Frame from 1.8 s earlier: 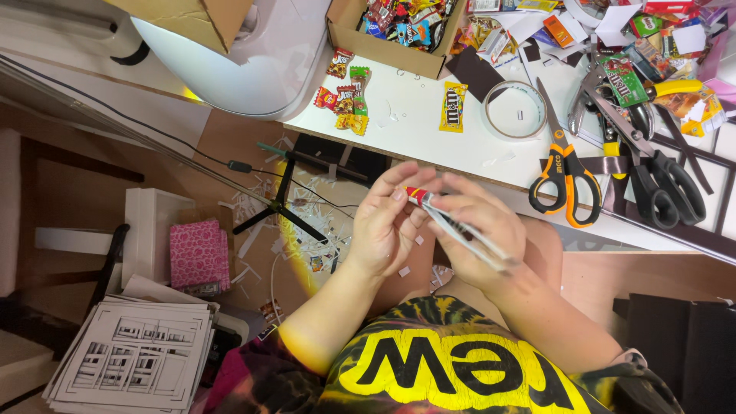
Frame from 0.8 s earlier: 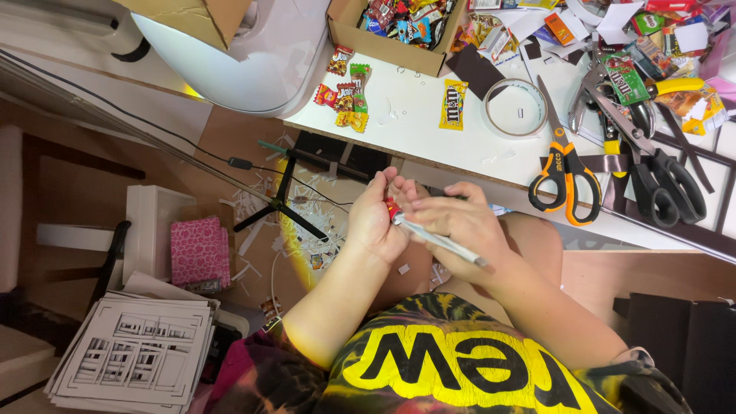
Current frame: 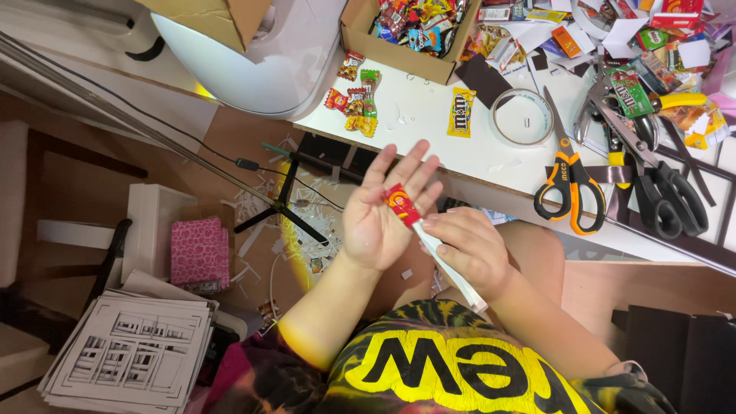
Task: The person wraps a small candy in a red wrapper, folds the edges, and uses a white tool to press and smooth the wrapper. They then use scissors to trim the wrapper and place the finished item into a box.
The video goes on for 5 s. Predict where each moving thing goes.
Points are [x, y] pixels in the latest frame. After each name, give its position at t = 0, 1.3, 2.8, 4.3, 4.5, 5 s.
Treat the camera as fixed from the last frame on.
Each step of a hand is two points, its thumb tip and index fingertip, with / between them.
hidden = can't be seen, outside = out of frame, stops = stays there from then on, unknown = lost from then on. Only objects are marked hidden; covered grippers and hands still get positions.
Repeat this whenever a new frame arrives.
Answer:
small red candy wrapper: [403, 205] [420, 194] [418, 199] [430, 218] stops
white tweezers: [449, 267] [471, 246] [525, 205] [498, 252] [491, 264] [481, 270]
left hand: [386, 184]/[393, 145] [417, 195]/[423, 176] [411, 197]/[426, 199] [417, 209]/[442, 225] [417, 211]/[446, 221] [422, 212]/[443, 217]
right hand: [420, 250]/[431, 249] [443, 229]/[458, 232] [508, 210]/[626, 161] [442, 235]/[450, 222] [436, 239]/[444, 227] [435, 236]/[439, 231]

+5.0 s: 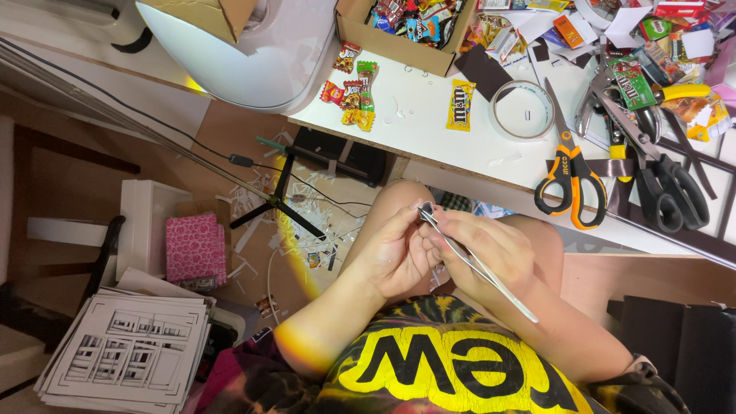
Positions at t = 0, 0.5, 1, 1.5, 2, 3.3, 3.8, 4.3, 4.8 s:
white tweezers: [480, 267] [501, 260] [480, 270] [481, 266] [500, 257] [470, 276] [479, 268] [499, 258] [520, 268]
left hand: [418, 206]/[440, 211] [419, 206]/[443, 214] [418, 207]/[439, 214] [423, 211]/[442, 215] [422, 210]/[444, 216] [421, 204]/[435, 210] [420, 208]/[434, 213] [422, 210]/[435, 211] [414, 209]/[423, 207]
right hand: [433, 233]/[437, 227] [443, 232]/[451, 227] [433, 234]/[439, 229] [435, 231]/[439, 227] [440, 235]/[448, 227] [428, 242]/[429, 236] [437, 241]/[437, 234] [448, 237]/[452, 236] [461, 239]/[466, 238]

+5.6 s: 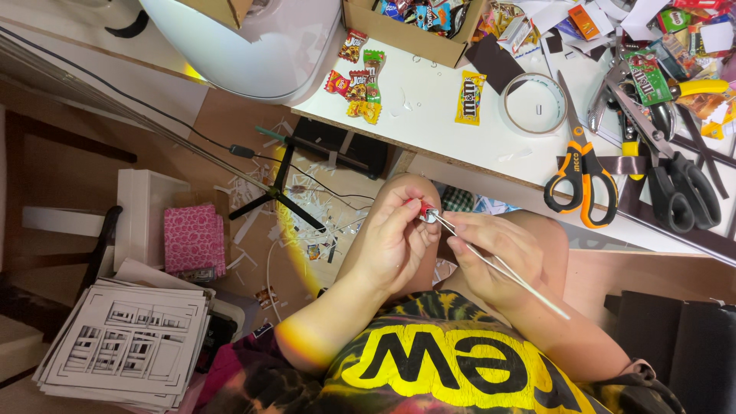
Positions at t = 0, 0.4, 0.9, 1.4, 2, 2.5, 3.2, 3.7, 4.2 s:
small red candy wrapper: [427, 213] [417, 198] [429, 193] [444, 194] [447, 191] [451, 210] [450, 219] [453, 216] [452, 222]
white tweezers: [501, 267] [593, 180] [544, 116] stops
left hand: [416, 201]/[419, 193] [421, 203]/[411, 181] [424, 197]/[420, 188] [438, 200]/[432, 187] [435, 197]/[434, 187] [440, 202]/[443, 189] [446, 215]/[446, 203] [450, 214]/[450, 206] [445, 208]/[450, 203]
right hand: [449, 235]/[453, 230] [551, 150]/[554, 138] [573, 118]/[566, 87] [456, 203]/[462, 192] [465, 205]/[481, 173] [459, 213]/[468, 194] [460, 222]/[464, 204] [462, 210]/[463, 195] [456, 218]/[459, 203]

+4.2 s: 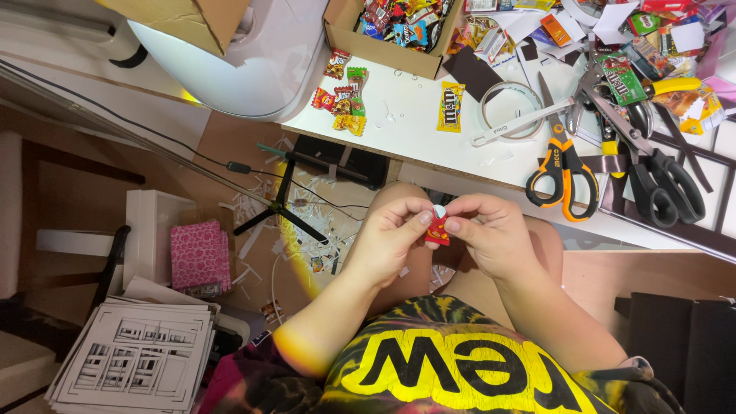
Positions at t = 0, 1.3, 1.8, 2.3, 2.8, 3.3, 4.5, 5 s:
small red candy wrapper: [438, 227] [446, 222] [446, 220] [448, 213] [450, 213] [446, 226] [450, 215] [452, 222]
left hand: [430, 213]/[435, 208] [442, 219]/[443, 207] [439, 211]/[442, 205] [437, 208]/[442, 204] [442, 210]/[444, 208] [440, 209]/[437, 216] [439, 214]/[435, 223] [433, 212]/[429, 224]
right hand: [442, 223]/[444, 207] [448, 218]/[447, 209] [449, 212]/[447, 208] [441, 216]/[444, 200] [444, 217]/[447, 203] [444, 214]/[441, 215] [459, 213]/[454, 206] [441, 227]/[449, 214]

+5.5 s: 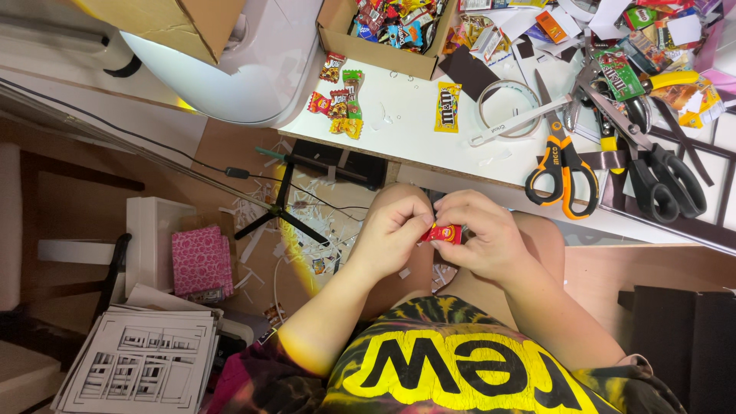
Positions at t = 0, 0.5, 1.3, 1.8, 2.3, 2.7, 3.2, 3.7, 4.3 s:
small red candy wrapper: [444, 233] [447, 222] [428, 219] [442, 217] [460, 227] [470, 234] [498, 205] [522, 204] [503, 209]
left hand: [429, 214]/[430, 229] [432, 221]/[425, 239] [409, 205]/[409, 226] [431, 217]/[430, 232] [445, 218]/[440, 236] [455, 225]/[451, 242] [501, 211]/[495, 190] [523, 210]/[516, 188] [505, 222]/[495, 193]
right hand: [431, 238]/[439, 227] [438, 227]/[446, 217] [448, 213]/[443, 215] [461, 195]/[461, 224] [452, 232]/[454, 217] [462, 237]/[466, 226] [587, 195]/[595, 179] [658, 195]/[672, 155] [585, 233]/[651, 177]

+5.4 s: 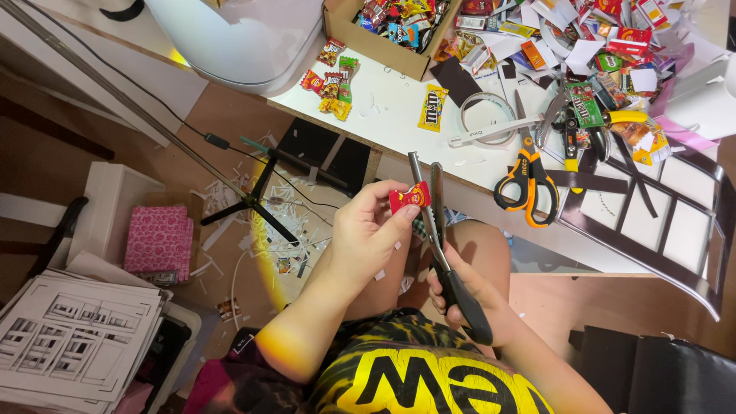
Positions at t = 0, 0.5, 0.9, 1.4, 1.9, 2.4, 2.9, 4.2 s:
small red candy wrapper: [409, 198] [409, 196] [404, 188] [400, 190] [410, 194] [413, 196] [410, 198] [445, 230]
black-handled pinking shears: [443, 258] [440, 253] [454, 246] [441, 252] [434, 256] [435, 258] [434, 259] [496, 199]
left hand: [413, 209]/[406, 190] [413, 205]/[407, 186] [406, 197]/[392, 186] [405, 196]/[390, 181] [414, 201]/[397, 191] [418, 203]/[399, 195] [417, 206]/[398, 197] [438, 242]/[437, 241]
right hand: [445, 311]/[441, 243] [438, 300]/[441, 237] [473, 317]/[451, 227] [447, 301]/[432, 241] [431, 303]/[435, 239] [431, 304]/[437, 240] [426, 299]/[434, 240] [447, 254]/[498, 203]

